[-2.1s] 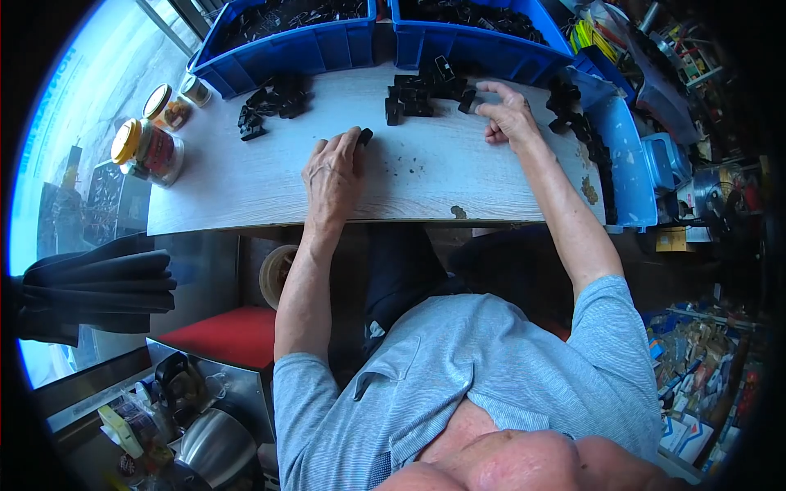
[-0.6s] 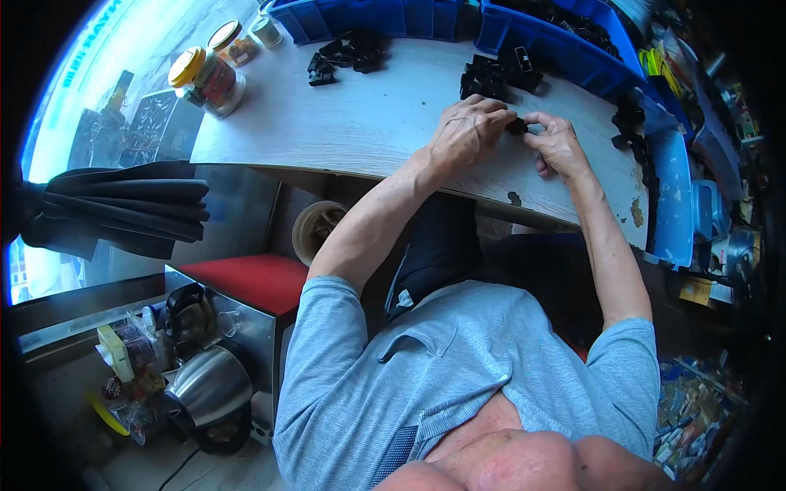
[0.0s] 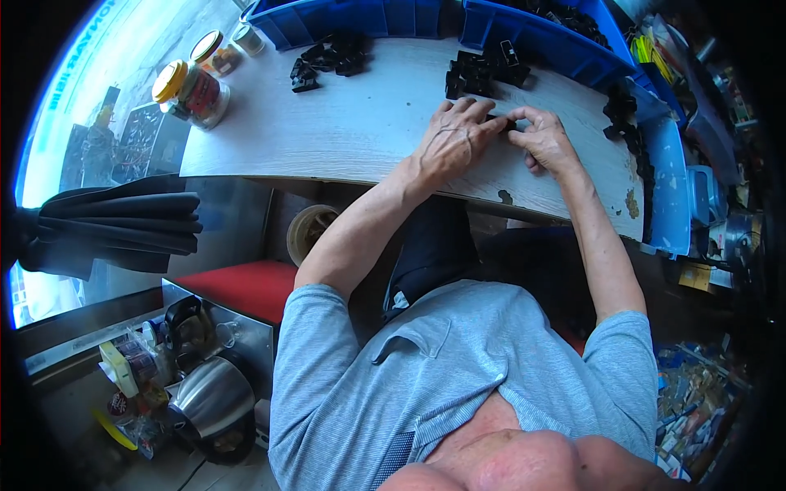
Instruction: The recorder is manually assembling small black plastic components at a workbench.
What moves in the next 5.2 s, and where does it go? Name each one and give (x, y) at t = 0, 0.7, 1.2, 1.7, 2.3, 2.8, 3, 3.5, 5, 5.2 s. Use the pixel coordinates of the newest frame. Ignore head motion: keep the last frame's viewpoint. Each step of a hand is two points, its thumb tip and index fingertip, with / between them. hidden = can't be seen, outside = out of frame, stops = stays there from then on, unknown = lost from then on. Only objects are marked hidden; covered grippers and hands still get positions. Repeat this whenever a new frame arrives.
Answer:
black rectangular plastic housing: (507, 124) (517, 114) (606, 113) (602, 110) (602, 110) (602, 110) (602, 110) (602, 110) hidden hidden
small black plastic insert: hidden hidden hidden (436, 109) (433, 109) (454, 111) (492, 114) (508, 119) hidden hidden
black rectangular plastic housing: hidden hidden hidden (533, 78) (518, 93) (511, 99) (506, 119) (514, 120) (598, 115) hidden
small black plastic insert: hidden (382, 64) (384, 64) (384, 64) (384, 64) (384, 64) (384, 64) (384, 64) (390, 75) (397, 81)
left hand: (485, 132)/(504, 113) (386, 99)/(394, 85) (383, 114)/(393, 89) (425, 119)/(430, 105) (423, 118)/(428, 102) (442, 118)/(450, 100) (479, 118)/(489, 102) (493, 119)/(512, 108) (389, 106)/(401, 78) (386, 103)/(397, 78)
right hand: (510, 133)/(508, 120) (518, 122)/(525, 114) (592, 108)/(599, 107) (523, 86)/(524, 67) (521, 93)/(527, 90) (513, 111)/(521, 99) (511, 128)/(510, 114) (514, 128)/(512, 111) (604, 110)/(608, 111) (580, 95)/(587, 92)

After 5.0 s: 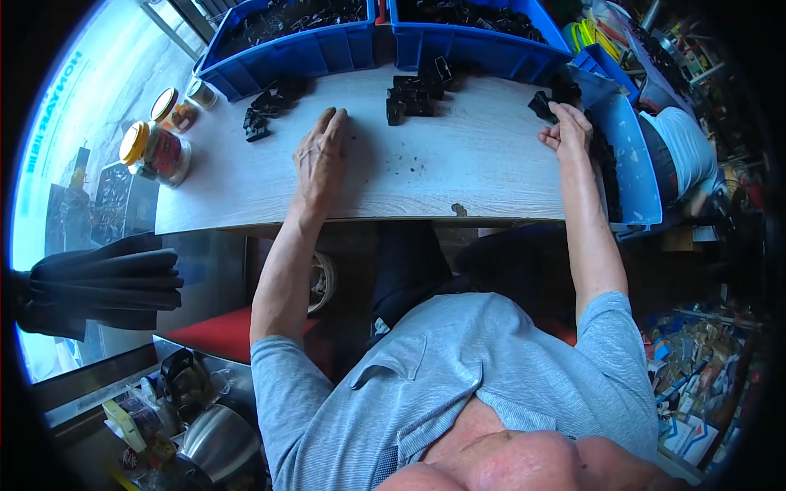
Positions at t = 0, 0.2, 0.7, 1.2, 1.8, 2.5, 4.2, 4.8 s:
small black plastic insert: (333, 112) (341, 117) (345, 113) (349, 117) (362, 117) (461, 131) hidden hidden
black rectangular plastic housing: hidden hidden (484, 72) (482, 79) (467, 109) (470, 130) (456, 130) (492, 108)
small black plastic insert: hidden hidden hidden hidden (256, 134) (256, 134) (248, 128) (321, 128)
left hand: (337, 142)/(344, 112) (334, 139)/(340, 113) (338, 137)/(345, 111) (339, 135)/(343, 112) (360, 131)/(362, 114) (443, 137)/(462, 120) (268, 140)/(264, 120) (297, 124)/(306, 105)
right hand: (547, 102)/(553, 102) (521, 92)/(529, 88) (465, 72)/(476, 65) (468, 84)/(477, 70) (465, 118)/(474, 111) (468, 141)/(461, 126) (453, 138)/(458, 125) (490, 113)/(496, 112)

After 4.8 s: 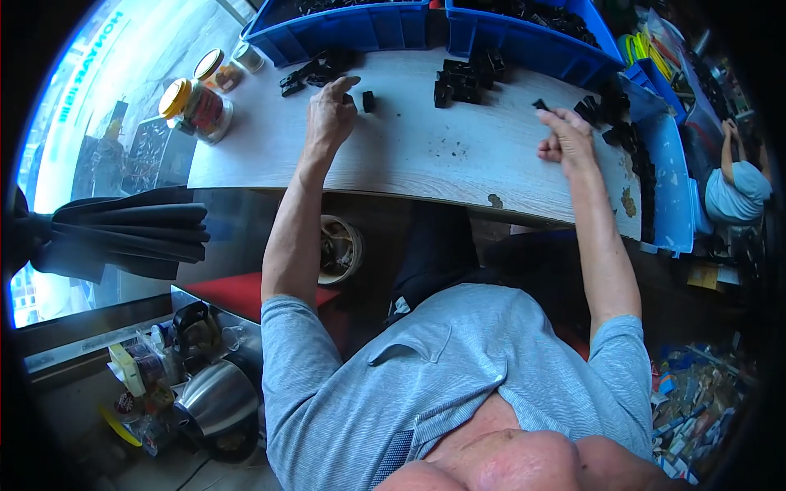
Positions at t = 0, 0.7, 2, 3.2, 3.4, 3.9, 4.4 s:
small black plastic insert: (368, 102) (419, 108) (479, 123) hidden hidden hidden hidden
black rectangular plastic housing: hidden hidden (506, 126) (504, 134) (505, 134) (498, 140) (492, 144)
left hand: (345, 95)/(356, 78) (404, 118)/(415, 99) (473, 132)/(475, 106) (480, 149)/(502, 122) (480, 147)/(501, 119) (476, 159)/(493, 132) (466, 162)/(487, 135)
right hand: (538, 111)/(545, 112) (561, 90)/(565, 93) (513, 126)/(517, 134) (502, 144)/(498, 128) (505, 145)/(497, 129) (498, 147)/(492, 133) (493, 154)/(486, 137)

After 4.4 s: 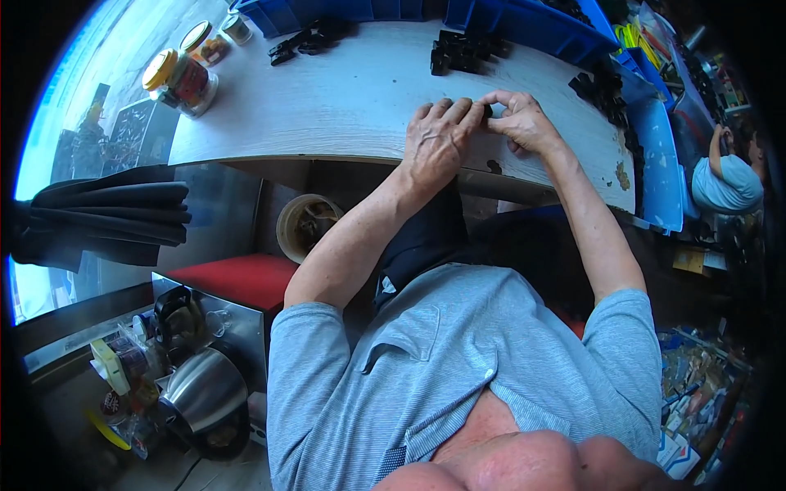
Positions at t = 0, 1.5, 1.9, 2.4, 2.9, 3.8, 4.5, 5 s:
bunch of black plastic assemblies: (599, 93) (626, 101) hidden hidden hidden hidden hidden hidden
black rectangular plastic housing: hidden (490, 68) (463, 63) (491, 80) (499, 83) (486, 97) (491, 102) (493, 102)
small black plastic insert: hidden hidden hidden hidden hidden (402, 69) (484, 100) (486, 101)
left hand: (461, 130)/(482, 103) (482, 81)/(489, 60) (477, 68)/(473, 52) (489, 80)/(491, 68) (320, 62)/(325, 40) (393, 80)/(397, 62) (470, 98)/(488, 91) (469, 98)/(491, 92)
right hand: (488, 122)/(480, 106) (607, 96)/(612, 103) (583, 89)/(585, 93) (497, 93)/(497, 91) (502, 93)/(504, 94) (486, 105)/(494, 99) (493, 112)/(492, 99) (491, 110)/(491, 95)

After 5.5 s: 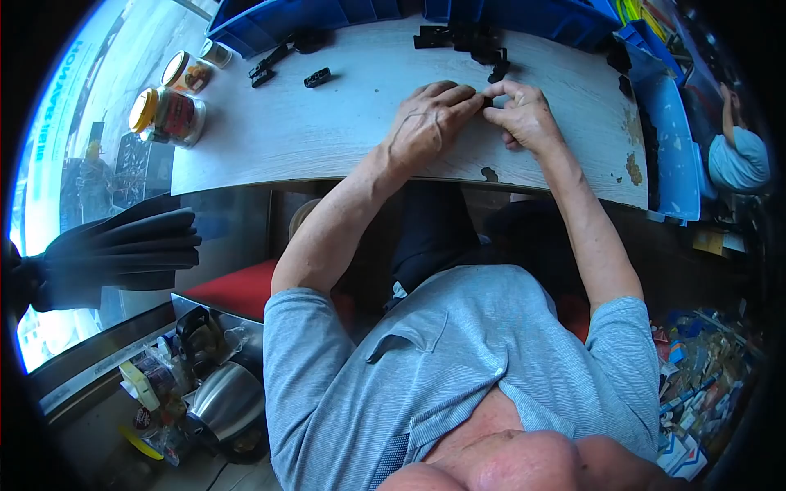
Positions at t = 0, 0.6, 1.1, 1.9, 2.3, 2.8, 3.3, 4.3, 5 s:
black rectangular plastic housing: (486, 102) (548, 81) hidden hidden hidden hidden hidden hidden hidden
small black plastic insert: (318, 79) (328, 76) (384, 75) (400, 84) (466, 80) hidden hidden hidden hidden
black rectangular plastic housing: (499, 72) (499, 72) (499, 72) (487, 83) (486, 90) (498, 94) (498, 94) (486, 101) (486, 91)
left hand: (461, 113)/(486, 96) (324, 90)/(321, 71) (378, 84)/(382, 66) (393, 93)/(396, 76) (453, 87)/(464, 68) (480, 102)/(498, 87) (475, 108)/(494, 86) (460, 115)/(480, 92) (269, 79)/(268, 66)
right hand: (488, 112)/(485, 95) (554, 87)/(560, 86) (516, 85)/(521, 62) (497, 83)/(504, 75) (489, 98)/(493, 84) (500, 105)/(493, 90) (499, 105)/(490, 91) (486, 109)/(481, 93) (486, 103)/(496, 92)

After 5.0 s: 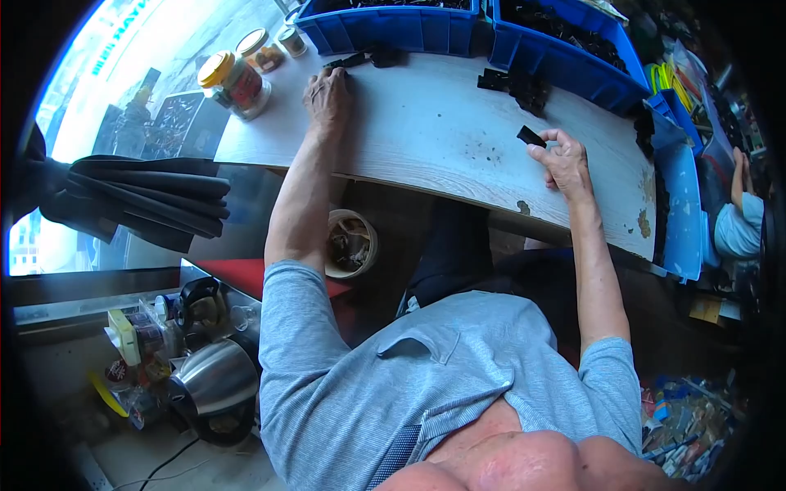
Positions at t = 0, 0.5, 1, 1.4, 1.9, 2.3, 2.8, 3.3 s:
black rectangular plastic housing: (532, 137) (551, 132) hidden hidden hidden hidden hidden hidden
small black plastic insert: (332, 71) (420, 89) (447, 109) (460, 110) (479, 115) (521, 127) (544, 140) hidden
black rectangular plastic housing: hidden hidden hidden (536, 109) (550, 133) (533, 137) (552, 142) (555, 147)
left hand: (342, 80)/(343, 68) (415, 96)/(425, 78) (444, 121)/(440, 113) (452, 119)/(453, 106) (475, 125)/(474, 109) (516, 134)/(516, 118) (533, 141)/(544, 132) (534, 154)/(553, 141)
right hand: (530, 148)/(539, 140) (552, 137)/(559, 135) (579, 119)/(584, 120) (536, 103)/(541, 106) (555, 131)/(557, 141) (537, 145)/(540, 145) (542, 146)/(539, 135) (547, 156)/(542, 143)

